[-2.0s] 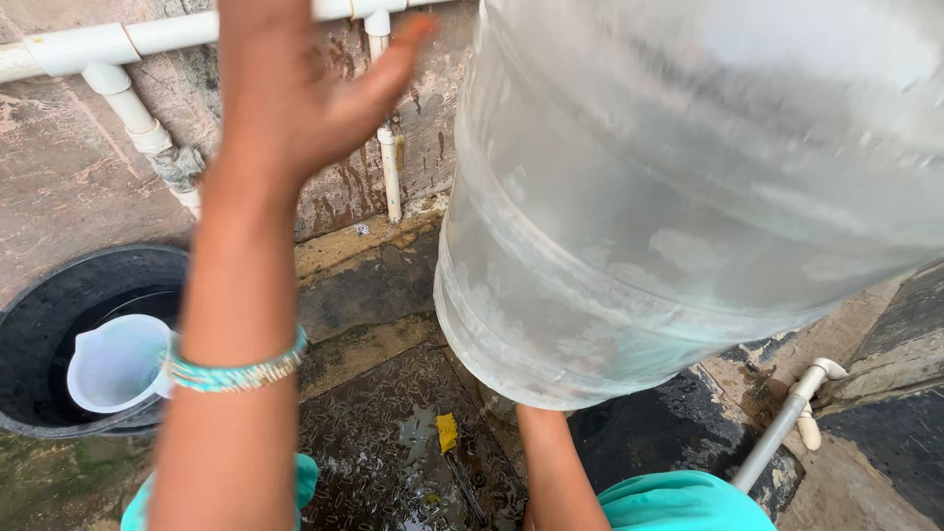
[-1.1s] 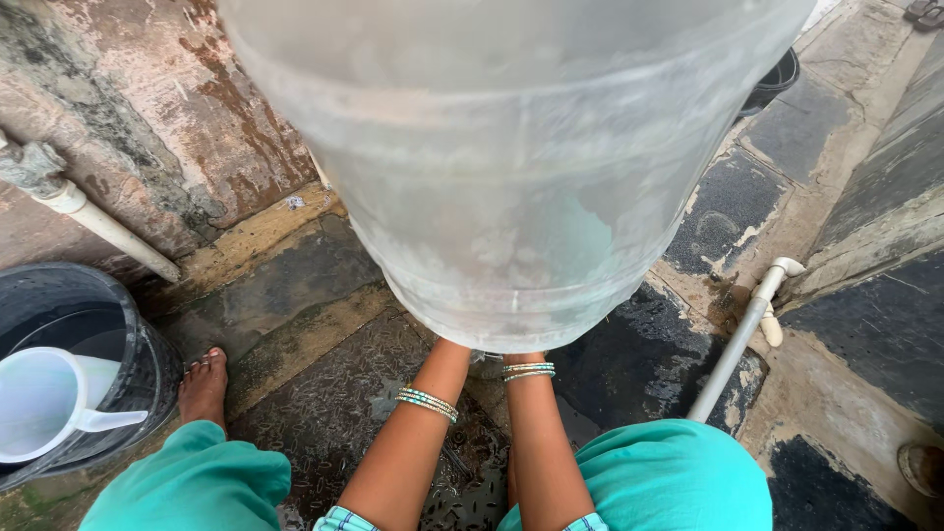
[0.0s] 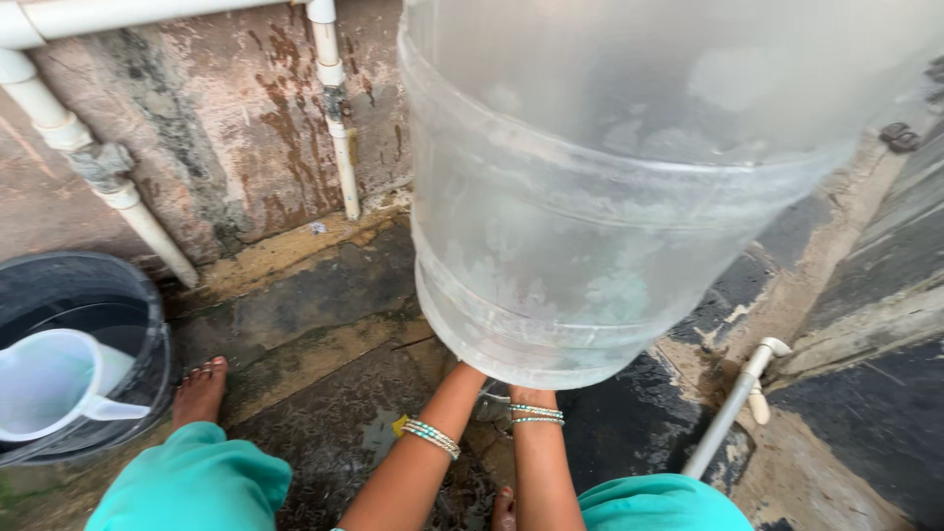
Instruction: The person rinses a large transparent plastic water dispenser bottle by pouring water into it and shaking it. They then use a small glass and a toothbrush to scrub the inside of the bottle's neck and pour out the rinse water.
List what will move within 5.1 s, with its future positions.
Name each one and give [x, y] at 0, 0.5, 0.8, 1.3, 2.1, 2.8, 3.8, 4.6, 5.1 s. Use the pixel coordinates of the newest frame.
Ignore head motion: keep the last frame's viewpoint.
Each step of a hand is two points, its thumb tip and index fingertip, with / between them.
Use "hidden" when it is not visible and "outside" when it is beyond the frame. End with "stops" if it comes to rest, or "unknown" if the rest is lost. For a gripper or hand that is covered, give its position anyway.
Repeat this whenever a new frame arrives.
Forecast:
large transparent plastic water bottle: [619, 155] [531, 112] [511, 73] [477, 91] [474, 69] [595, 57] [506, 47] [547, 98] [462, 108]
left hand: [536, 328]/[503, 288] [524, 299]/[491, 254] [494, 285]/[482, 255] [378, 269]/[423, 256] [362, 299]/[396, 288] [367, 300]/[401, 291] [329, 257]/[347, 249] [199, 134]/[273, 111] [199, 171]/[263, 144]
right hand: [548, 301]/[525, 283] [544, 279]/[488, 263] [457, 281]/[461, 260] [389, 282]/[422, 261] [377, 248]/[409, 230] [397, 243]/[426, 222] [378, 258]/[401, 230] [404, 306]/[427, 254] [419, 289]/[439, 246]

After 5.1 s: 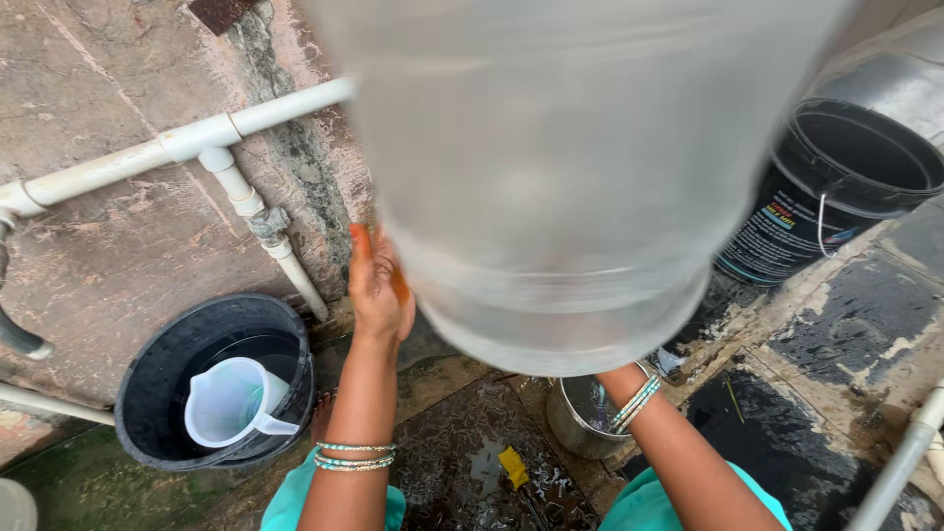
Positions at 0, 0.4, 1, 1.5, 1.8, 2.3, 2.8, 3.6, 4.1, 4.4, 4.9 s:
large transparent plastic water bottle: [568, 155] [504, 164] [576, 175] [527, 180] [640, 113] [627, 147] [589, 162] [562, 166] [484, 182] [660, 179] [484, 167]
left hand: [352, 233]/[395, 204] [338, 236]/[381, 194] [356, 255]/[392, 216] [349, 263]/[382, 212] [444, 272]/[499, 272] [457, 292]/[493, 291] [451, 288]/[490, 288] [385, 257]/[415, 243] [317, 259]/[358, 224] [319, 240]/[366, 195] [321, 268]/[364, 216]
right hand: [530, 326]/[547, 284] [512, 329]/[527, 291] [522, 317]/[534, 286] [502, 329]/[511, 287] [519, 287]/[547, 244] [503, 301]/[517, 274] [495, 299]/[507, 281] [535, 296]/[546, 265] [503, 327]/[519, 288] [524, 314]/[534, 277] [532, 309]/[538, 272]

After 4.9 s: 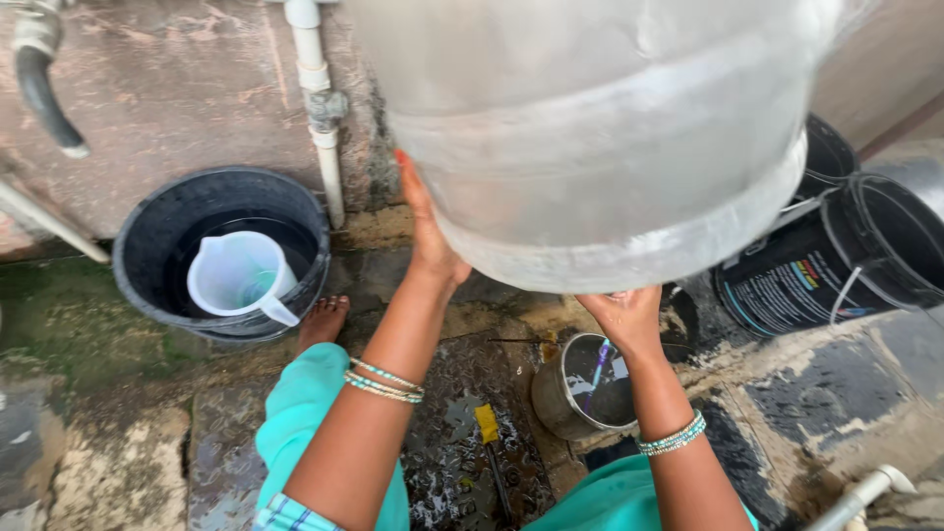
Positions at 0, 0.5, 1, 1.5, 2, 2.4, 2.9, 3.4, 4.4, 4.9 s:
large transparent plastic water bottle: [590, 125] [732, 172] [505, 135] [597, 137] [680, 138] [701, 134] [469, 92] [615, 141] [640, 168] [662, 198]
left hand: [400, 170]/[444, 134] [424, 152]/[461, 126] [375, 171]/[409, 144] [509, 228]/[535, 235] [483, 238]/[522, 240] [506, 246]/[535, 258] [389, 157]/[440, 152] [393, 150]/[465, 136] [437, 160]/[471, 125] [418, 153]/[465, 120]
right hand: [575, 283]/[591, 250] [562, 281]/[570, 258] [556, 294]/[571, 266] unknown

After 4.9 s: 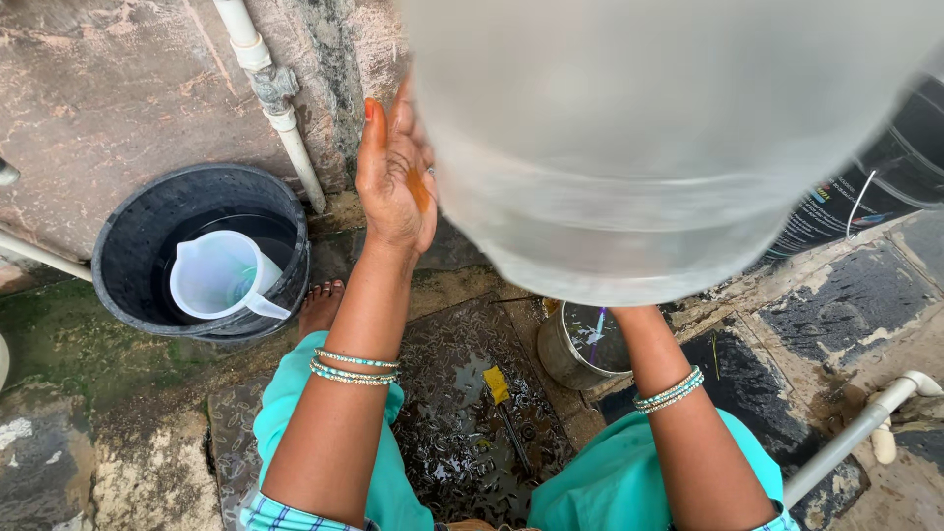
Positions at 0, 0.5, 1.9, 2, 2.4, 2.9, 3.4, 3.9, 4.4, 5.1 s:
large transparent plastic water bottle: [642, 125] [640, 112] [753, 97] [744, 104] [752, 88] [652, 65] [525, 55] [693, 78] [735, 60] [631, 26]
left hand: [360, 118]/[411, 71] [380, 115]/[423, 62] [486, 169]/[525, 170] [492, 182]/[527, 176] [498, 190]/[538, 197] [488, 201]/[517, 200] [475, 196]/[493, 190] [482, 188]/[521, 189] [487, 186]/[522, 186] [477, 185]/[517, 193]
right hand: [562, 236]/[591, 209] [543, 241]/[571, 223] [551, 217]/[576, 194] [547, 221]/[570, 204] [560, 234]/[580, 220] [538, 201]/[556, 191] [498, 206]/[516, 192] [537, 205]/[553, 193] [551, 202]/[566, 190] [547, 201]/[559, 182]

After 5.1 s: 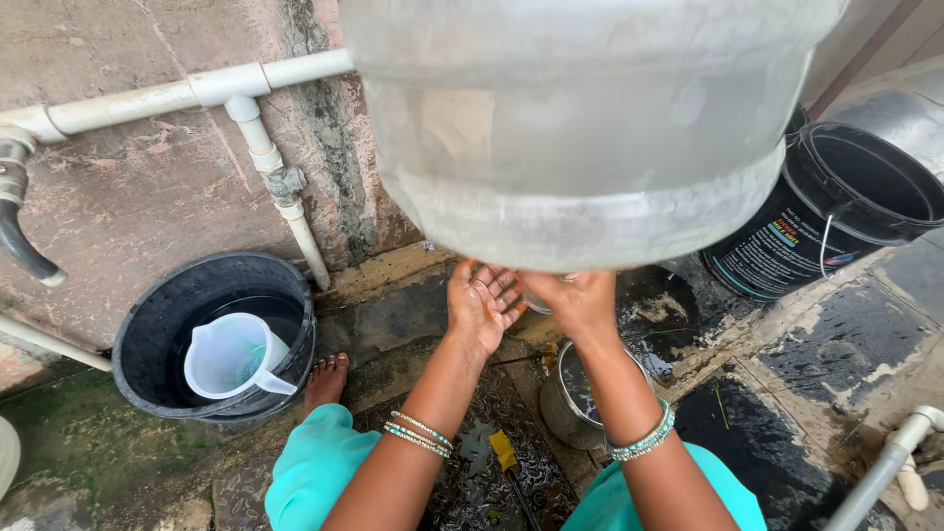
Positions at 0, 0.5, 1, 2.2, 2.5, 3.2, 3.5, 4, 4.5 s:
large transparent plastic water bottle: [583, 118] [596, 146] [642, 147] [379, 114] [540, 130] [335, 119] [657, 134] [381, 128] [691, 159]
left hand: [466, 256]/[504, 260] [466, 259]/[502, 264] [459, 255]/[490, 257] [303, 225]/[349, 188] [343, 196]/[366, 155] [278, 232]/[321, 183] [349, 198]/[392, 148] [282, 232]/[306, 178] [360, 198]/[395, 142]
right hand: [529, 266]/[539, 248] [522, 281]/[532, 269] [534, 277]/[544, 261] [529, 295]/[550, 257] [501, 312]/[518, 272] [520, 291]/[560, 241] [507, 303]/[534, 275] [527, 291]/[562, 254] [513, 306]/[535, 282]

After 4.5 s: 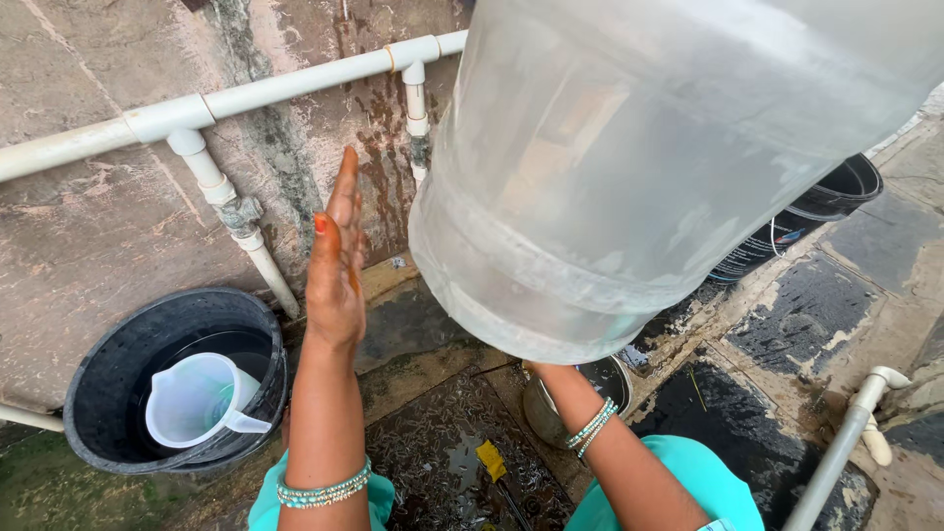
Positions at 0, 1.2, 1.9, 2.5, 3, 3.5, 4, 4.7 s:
large transparent plastic water bottle: [642, 155] [448, 191] [645, 162] [411, 198] [610, 171] [442, 200] [618, 190] [584, 179]
left hand: [315, 221]/[348, 161] [288, 247]/[296, 200] [357, 210]/[372, 178] [254, 257]/[281, 209] [307, 216]/[353, 163] [283, 252]/[308, 216] [323, 218]/[337, 163] [317, 223]/[341, 168]
right hand: [487, 313]/[506, 288] [490, 314]/[510, 285] [488, 316]/[490, 294] [507, 304]/[528, 269] [489, 315]/[500, 285] [502, 306]/[522, 273] [494, 307]/[503, 285] [485, 306]/[497, 279]

